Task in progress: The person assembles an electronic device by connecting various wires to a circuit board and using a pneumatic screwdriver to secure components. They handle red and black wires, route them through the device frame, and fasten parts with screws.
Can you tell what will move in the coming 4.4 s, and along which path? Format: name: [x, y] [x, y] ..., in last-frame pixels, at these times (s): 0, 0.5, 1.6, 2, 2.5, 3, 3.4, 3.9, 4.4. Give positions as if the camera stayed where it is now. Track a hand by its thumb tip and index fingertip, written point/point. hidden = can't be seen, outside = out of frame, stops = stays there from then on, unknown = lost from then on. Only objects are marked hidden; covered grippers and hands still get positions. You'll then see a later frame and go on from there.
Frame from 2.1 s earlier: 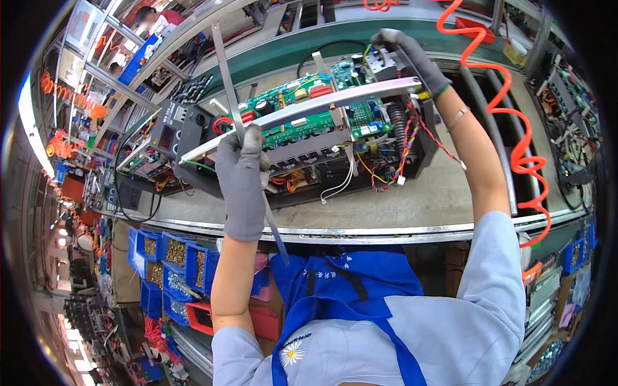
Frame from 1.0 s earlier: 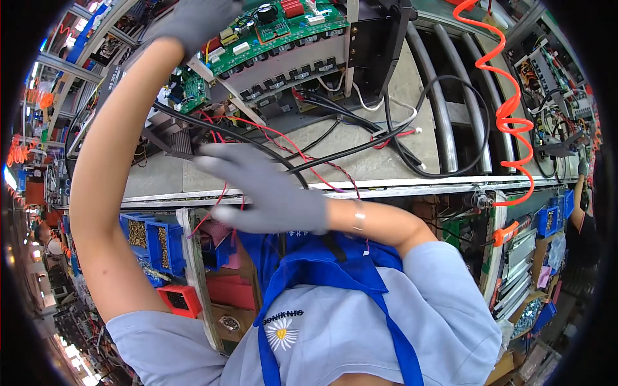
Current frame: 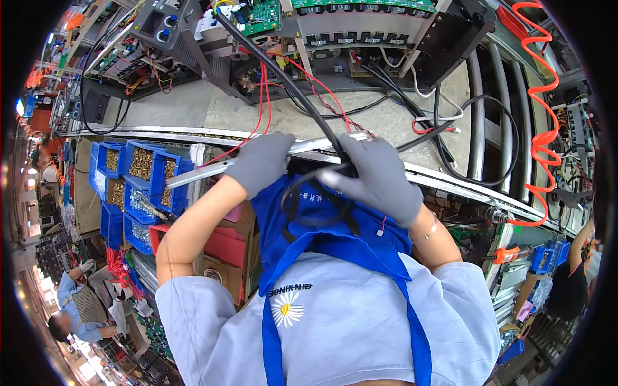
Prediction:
long silver metal rails: [270, 157] [325, 132] [326, 125] [342, 120] [320, 128] stops
twisted red and black wire with white plug: [357, 125] [357, 125] hidden hidden hidden [378, 87] [300, 97] [295, 109] [332, 115]
thin red wire: [328, 94] [328, 94] [328, 94] [328, 94] [328, 94] [328, 94] [311, 73] [343, 65] [329, 68]
thick black power cord: [343, 166] [354, 159] stops
left hand: [284, 156]/[288, 145] [346, 135]/[350, 121] [359, 123]/[357, 121] [368, 124]/[359, 114] [384, 106]/[385, 87] [362, 113]/[366, 98] [309, 119]/[315, 113] [296, 129]/[296, 107] [319, 132]/[323, 119]
right hand: [325, 181]/[333, 140] [364, 132]/[365, 113] [370, 95]/[370, 81] [489, 63]/[472, 49] [368, 105]/[364, 97] [402, 83]/[385, 83] [327, 88]/[331, 76] [343, 64]/[338, 69] [372, 158]/[363, 165]

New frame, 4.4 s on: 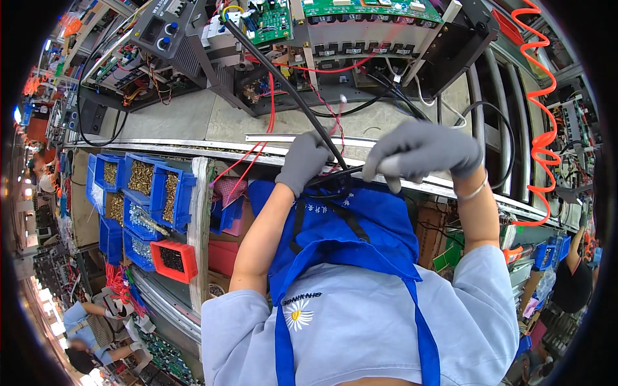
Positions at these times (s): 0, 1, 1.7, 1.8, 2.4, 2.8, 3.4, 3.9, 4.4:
twisted red and black wire with white plug: [336, 125] [332, 122] [328, 109] [326, 105] [447, 113] [448, 73] [447, 39] [443, 51] [441, 54]
left hand: [323, 144]/[327, 130] [288, 99]/[291, 82] [297, 79]/[297, 73] [296, 81]/[295, 73] [262, 109]/[246, 93] [415, 81]/[417, 48] outside outside outside
right hand: [385, 169]/[374, 176] [323, 60]/[317, 70] [344, 61]/[335, 64] [356, 64]/[346, 66] [554, 204]/[541, 177] [470, 56]/[452, 41] outside outside outside

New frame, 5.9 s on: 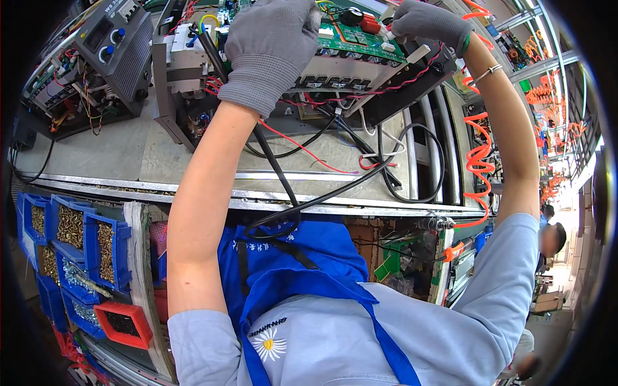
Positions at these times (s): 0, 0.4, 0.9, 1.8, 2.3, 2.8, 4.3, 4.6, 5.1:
twisted red and black wire with white plug: [386, 90] [388, 94] [387, 96] [381, 110] [349, 102] [363, 115] [448, 103] [444, 116] [444, 116]
white-sleeved cable with red end: [391, 136] [391, 136] [391, 136] [391, 136] [391, 136] [373, 113] [404, 128] [351, 100] [373, 150]
left hand: [314, 17]/[306, 16] [313, 17]/[306, 15] [319, 17]/[314, 16] [350, 144]/[335, 143] [321, 152]/[311, 151] [326, 151]/[323, 128] [396, 143]/[407, 124] [325, 100]/[325, 82] [348, 146]/[361, 132]
right hand: [396, 35]/[402, 39] [394, 38]/[402, 41] [398, 37]/[405, 39] [352, 181]/[350, 176] [354, 134]/[363, 119] [374, 113]/[372, 117] [409, 152]/[428, 120] [387, 147]/[395, 125] [385, 151]/[382, 133]

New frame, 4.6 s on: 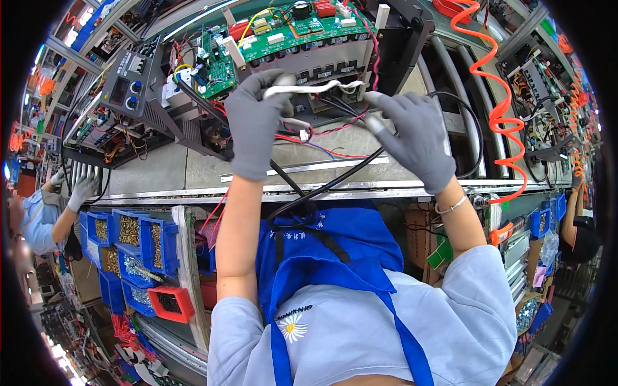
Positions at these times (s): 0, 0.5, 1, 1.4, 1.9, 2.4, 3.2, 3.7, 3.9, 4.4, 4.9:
twisted red and black wire with white plug: [372, 96] [372, 96] [372, 96] [372, 96] [338, 85] [367, 111] stops
white-sleeved cable with red end: [309, 89] [346, 130] [325, 134] [292, 141] [368, 96] [460, 107] [320, 79] [288, 119] [260, 145] [318, 71] [307, 66]
left hand: [292, 96]/[290, 79] [323, 131]/[327, 115] [285, 84]/[286, 61] [233, 192]/[246, 158] [306, 108]/[298, 97] [459, 119]/[460, 69] [312, 137]/[311, 121] [268, 153]/[273, 137] [249, 147]/[241, 123] [233, 99]/[245, 104] [218, 100]/[237, 106]
right hand: [373, 123]/[376, 98] [368, 128]/[353, 110] [375, 139]/[364, 101] [411, 93]/[405, 70] [320, 119]/[313, 110] [463, 107]/[449, 93] [330, 82]/[314, 62] [284, 106]/[250, 86] [273, 144]/[260, 130] [228, 60]/[232, 55] [224, 57]/[232, 52]

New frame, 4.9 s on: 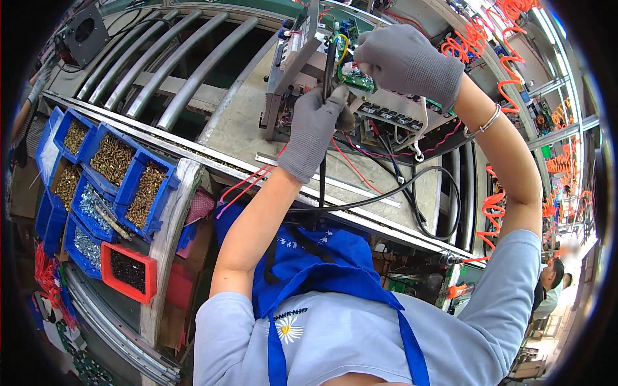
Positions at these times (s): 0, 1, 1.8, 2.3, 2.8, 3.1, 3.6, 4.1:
thin red wire: [350, 162] [350, 162] [350, 162] [350, 162] [350, 162] [350, 162] [350, 162] [343, 145]
white-sleeved cable with red end: [425, 116] [423, 136] [453, 85] [452, 97] [457, 96] [449, 82] [440, 80] [440, 80]
left hand: [348, 88]/[349, 103] [343, 101]/[331, 102] [376, 55]/[379, 48] [378, 65]/[376, 57] [382, 71]/[379, 64] [376, 74]/[383, 68] [371, 146]/[385, 127] [346, 127]/[333, 119]
right hand: [370, 60]/[373, 61] [356, 71]/[363, 68] [469, 101]/[472, 96] [467, 107]/[468, 103] [472, 107]/[473, 103] [462, 94]/[462, 91] [423, 141]/[428, 129] [359, 171]/[358, 157]

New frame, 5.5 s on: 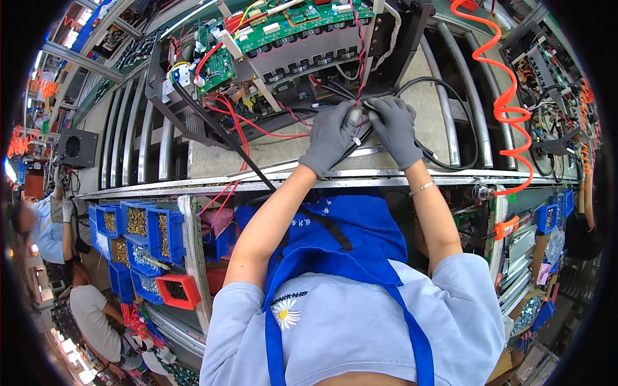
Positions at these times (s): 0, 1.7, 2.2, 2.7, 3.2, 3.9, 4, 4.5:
thin black cable: [365, 130] [274, 144] [263, 120] hidden hidden hidden hidden hidden
black sleeved cable bundle: [348, 95] [348, 95] [348, 95] [364, 122] [367, 114] [351, 139] [339, 136] [290, 173]
thick black power cord: [406, 87] [406, 87] [406, 87] [406, 87] [406, 87] [366, 138] [374, 146] [365, 148]
left hand: [362, 119]/[353, 103] [284, 168]/[282, 167] [268, 125]/[265, 124] [265, 98]/[250, 95] [361, 116]/[364, 113] [354, 129]/[353, 121] [342, 122]/[339, 114] [330, 216]/[350, 207]
right hand: [373, 116]/[372, 103] [260, 119]/[265, 131] [245, 102]/[255, 104] [390, 138]/[391, 120] [373, 133]/[373, 116] [403, 133]/[384, 113] [401, 125]/[378, 114] [349, 174]/[335, 143]

